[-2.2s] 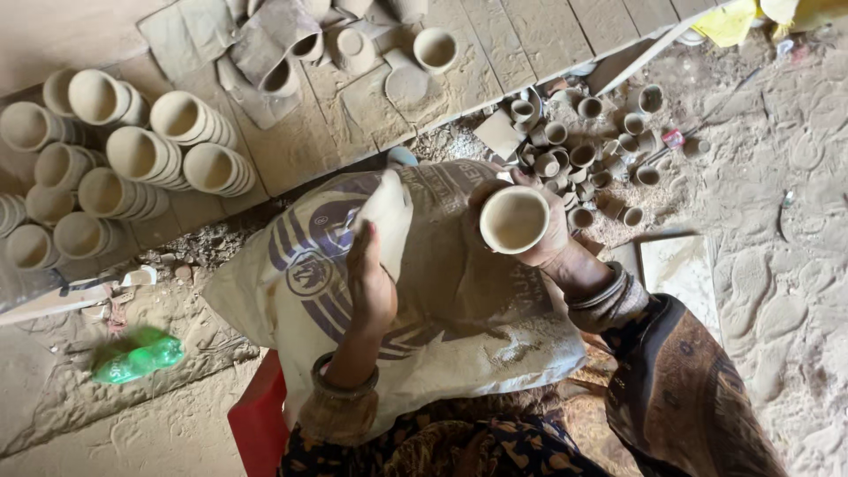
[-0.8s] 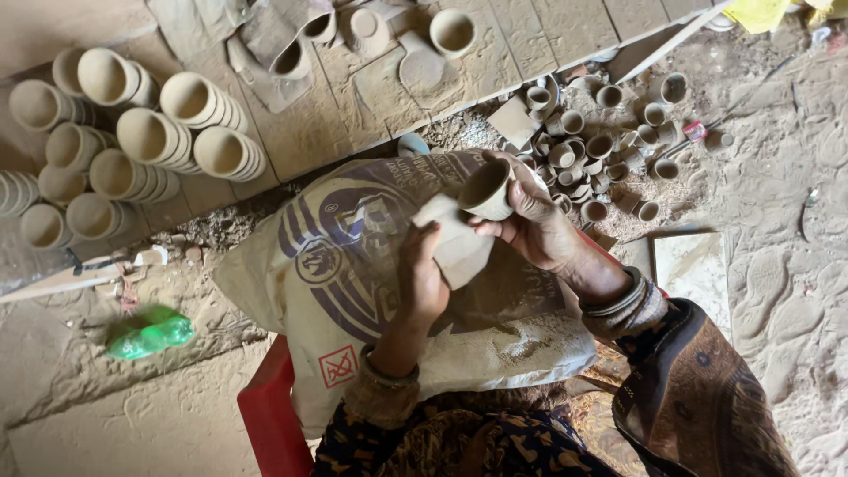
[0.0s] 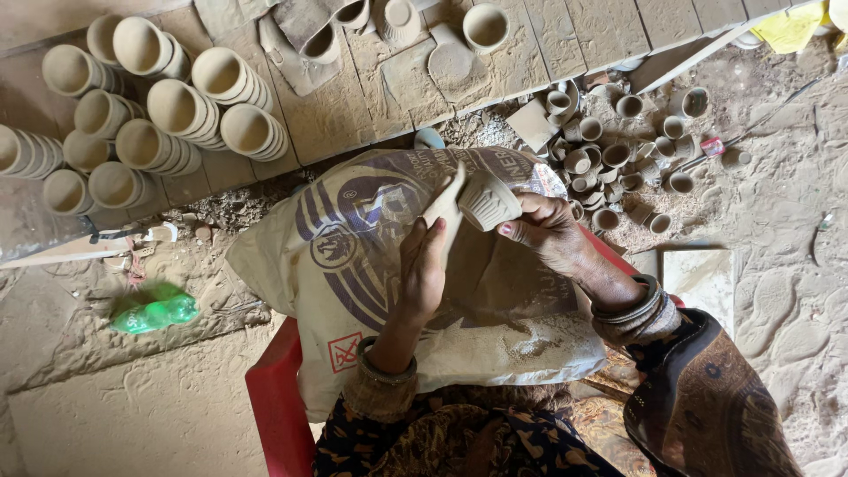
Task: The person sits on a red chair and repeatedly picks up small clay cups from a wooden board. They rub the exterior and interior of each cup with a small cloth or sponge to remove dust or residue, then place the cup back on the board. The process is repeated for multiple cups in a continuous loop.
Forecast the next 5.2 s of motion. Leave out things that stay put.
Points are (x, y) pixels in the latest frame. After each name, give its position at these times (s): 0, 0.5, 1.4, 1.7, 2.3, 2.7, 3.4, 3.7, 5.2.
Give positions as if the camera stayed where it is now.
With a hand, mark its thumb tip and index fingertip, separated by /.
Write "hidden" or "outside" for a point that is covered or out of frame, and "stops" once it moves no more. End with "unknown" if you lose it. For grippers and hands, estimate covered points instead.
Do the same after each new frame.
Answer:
small ribbed clay cup: (489, 201) (497, 214) (478, 213) (484, 204) (501, 200) (502, 201) (484, 209) (483, 214) (495, 219)
folded beige sanding cloth: (447, 212) (470, 229) (454, 195) (446, 192) (470, 221) (467, 215) (433, 205) (443, 204) (465, 195)
left hand: (440, 224)/(454, 209) (485, 233)/(478, 201) (454, 199)/(473, 187) (441, 208)/(454, 193) (491, 233)/(477, 195) (490, 226)/(478, 195) (412, 215)/(439, 201) (433, 224)/(453, 210) (480, 203)/(462, 160)
right hand: (501, 229)/(493, 215) (492, 238)/(482, 219) (491, 240)/(481, 220) (496, 238)/(489, 222) (506, 227)/(501, 215) (500, 230)/(496, 221) (500, 236)/(492, 217) (495, 247)/(490, 231) (498, 241)/(491, 227)

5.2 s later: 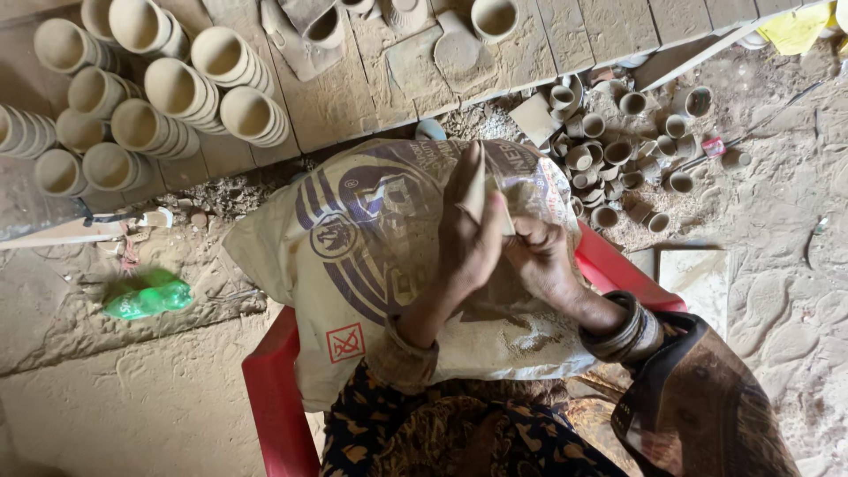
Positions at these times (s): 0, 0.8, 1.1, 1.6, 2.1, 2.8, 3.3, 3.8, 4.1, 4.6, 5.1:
small ribbed clay cup: (501, 215) (490, 216) (482, 217) (496, 207) (515, 200) (512, 206) (502, 204) (495, 214) (492, 217) (505, 221) (499, 222)
folded beige sanding cloth: (474, 188) (454, 160) (457, 163) (452, 187) (495, 231) (479, 231) (460, 207) (425, 187) (453, 209) (477, 208) (484, 223)
left hand: (489, 197)/(473, 153) (459, 185)/(461, 138) (450, 163)/(462, 139) (450, 201)/(464, 157) (503, 218)/(492, 182) (493, 224)/(493, 188) (483, 198)/(473, 170) (427, 218)/(427, 192) (456, 228)/(460, 191) (504, 224)/(497, 194) (494, 221)/(494, 199)
right hand: (504, 236)/(497, 222) (497, 242)/(487, 239) (498, 241)/(492, 226) (508, 233)/(500, 213) (518, 226)/(514, 222) (521, 222)/(507, 200) (515, 234)/(515, 229) (511, 240)/(504, 227) (500, 249)/(494, 227) (509, 238)/(505, 219) (509, 239)/(503, 227)

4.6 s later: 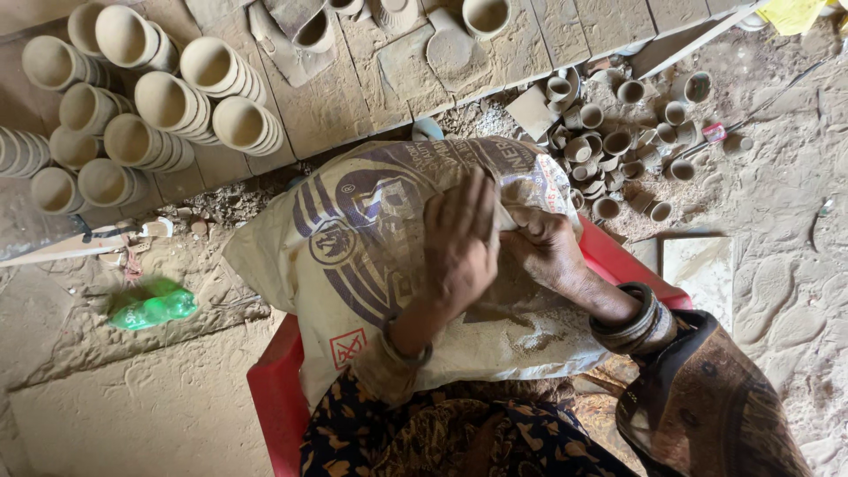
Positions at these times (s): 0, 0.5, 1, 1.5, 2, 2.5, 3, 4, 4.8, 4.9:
small ribbed clay cup: (504, 216) (498, 218) (491, 221) (491, 220) (484, 218) (507, 214) (473, 241) (383, 192) (253, 137) (250, 139)
folded beige sanding cloth: (473, 205) (480, 220) (451, 218) (460, 220) (446, 241) (477, 226) (438, 261) (349, 242) (285, 214) (283, 217)
left hand: (502, 220)/(493, 190) (491, 218)/(491, 196) (463, 215)/(471, 222) (484, 219)/(476, 185) (442, 214)/(466, 211) (486, 217)/(465, 178) (469, 215)/(488, 200) (311, 217)/(334, 197) (239, 214)/(263, 192) (236, 215)/(258, 192)
right hand: (508, 234)/(504, 214) (507, 235)/(501, 223) (507, 243)/(498, 231) (503, 243)/(490, 231) (504, 247)/(492, 230) (501, 242)/(491, 227) (497, 267)/(476, 252) (401, 211)/(378, 203) (283, 169)/(248, 147) (276, 155)/(257, 120)

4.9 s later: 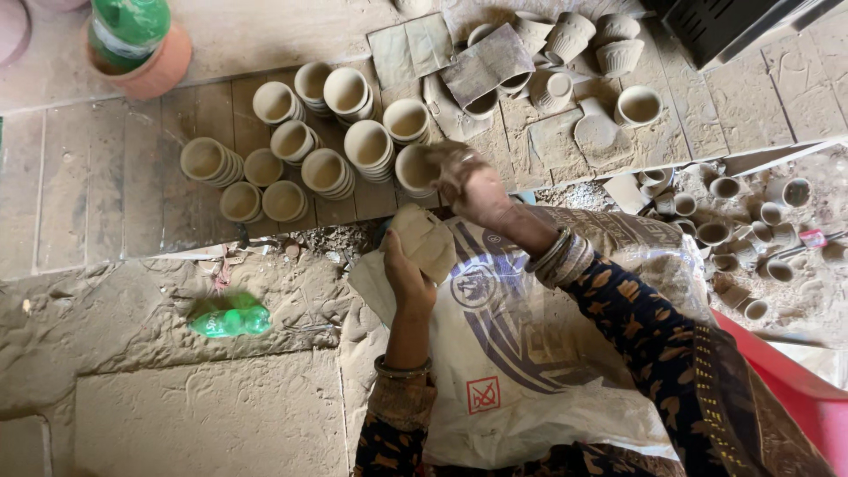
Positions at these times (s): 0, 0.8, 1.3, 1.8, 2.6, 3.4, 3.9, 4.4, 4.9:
small ribbed clay cup: (417, 167) (421, 165) (468, 177) (503, 182) (189, 86) (208, 89) (223, 91) stops
folded beige sanding cloth: (424, 241) (423, 240) (419, 234) (443, 236) (434, 257) (411, 263) (421, 252) (459, 254) (454, 249)
stack of clay cups: (417, 176) (421, 173) (454, 179) (475, 189) (195, 100) (216, 103) (235, 101) stops
left hand: (387, 230)/(404, 214) (385, 229)/(402, 213) (383, 226)/(402, 208) (423, 215)/(440, 202) (428, 250)/(442, 242) (419, 246)/(437, 235) (422, 244)/(437, 232) (431, 247)/(438, 230) (425, 234)/(436, 222)
right hand: (435, 186)/(429, 153) (435, 170)/(428, 151) (470, 178)/(453, 178) (499, 187)/(457, 187) (192, 98)/(195, 76) (216, 95)/(219, 108) (215, 129)/(229, 138) (424, 411)/(383, 399) (547, 342)/(536, 315)

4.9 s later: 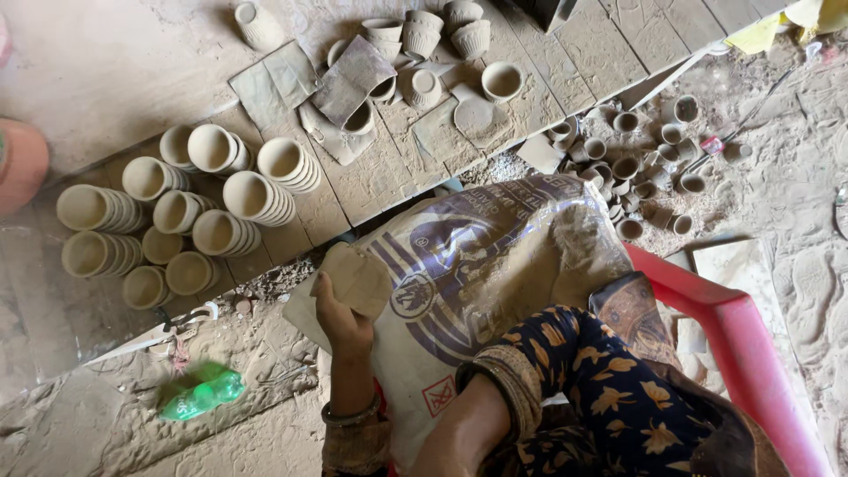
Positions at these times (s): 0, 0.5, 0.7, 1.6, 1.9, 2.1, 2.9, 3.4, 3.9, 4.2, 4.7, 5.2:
folded beige sanding cloth: (355, 280) (362, 287) (380, 289) (364, 280) (367, 283) (376, 278) (404, 266) (517, 282) (512, 237) (551, 305) (524, 255) (534, 258)
small ribbed clay cup: (358, 117) (358, 117) (358, 117) (384, 173) (420, 216) (447, 241) (504, 267) hidden hidden hidden hidden hidden
left hand: (319, 277)/(331, 259) (330, 284)/(340, 265) (358, 293)/(342, 262) (327, 277)/(344, 259) (330, 278)/(344, 261) (356, 282)/(346, 261) (420, 285)/(386, 240) (567, 329)/(584, 299) (522, 228)/(511, 209) (606, 311)/(612, 286) (547, 243)/(537, 220) (565, 268)/(564, 253)
right hand: (416, 364)/(397, 343) (433, 306)/(422, 289) (386, 260)/(377, 244) (409, 169)/(395, 164) (440, 212)/(411, 206) (469, 203)/(422, 219) (492, 212)/(470, 275) (500, 250)/(494, 255) (531, 254)/(524, 235) (543, 273)/(567, 279) (544, 266)/(527, 254) (522, 285)/(508, 273)

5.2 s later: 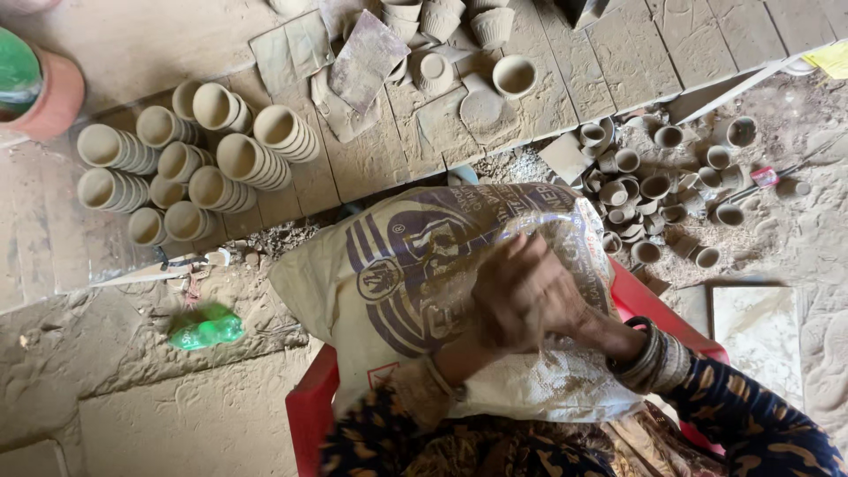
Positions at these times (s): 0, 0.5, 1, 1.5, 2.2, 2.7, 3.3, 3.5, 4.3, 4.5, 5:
folded beige sanding cloth: (510, 265) (524, 303) (510, 222) (518, 237) (513, 246) (522, 248) (514, 257) (508, 264) (508, 260) (544, 282) (533, 280)
small ribbed clay cup: hidden hidden (511, 271) (517, 271) (519, 276) (512, 289) (505, 306) (502, 311) (551, 248) (567, 245) (549, 256)
left hand: (540, 280)/(544, 264) (589, 342)/(595, 333) (498, 238)/(515, 214) (504, 237)/(518, 217) (498, 245)/(518, 229) (542, 316)/(550, 282) (542, 295)/(547, 266) (479, 237)/(509, 233) (560, 274)/(564, 250) (563, 283)/(561, 257) (550, 282)/(551, 273)
right hand: (505, 289)/(495, 274) (530, 270)/(542, 266) (516, 281)/(504, 254) (512, 270)/(519, 256) (510, 273)/(517, 253) (537, 277)/(513, 280) (521, 288)/(500, 280) (506, 300)/(492, 286) (555, 235)/(549, 226) (569, 238)/(555, 218) (554, 247)/(539, 238)

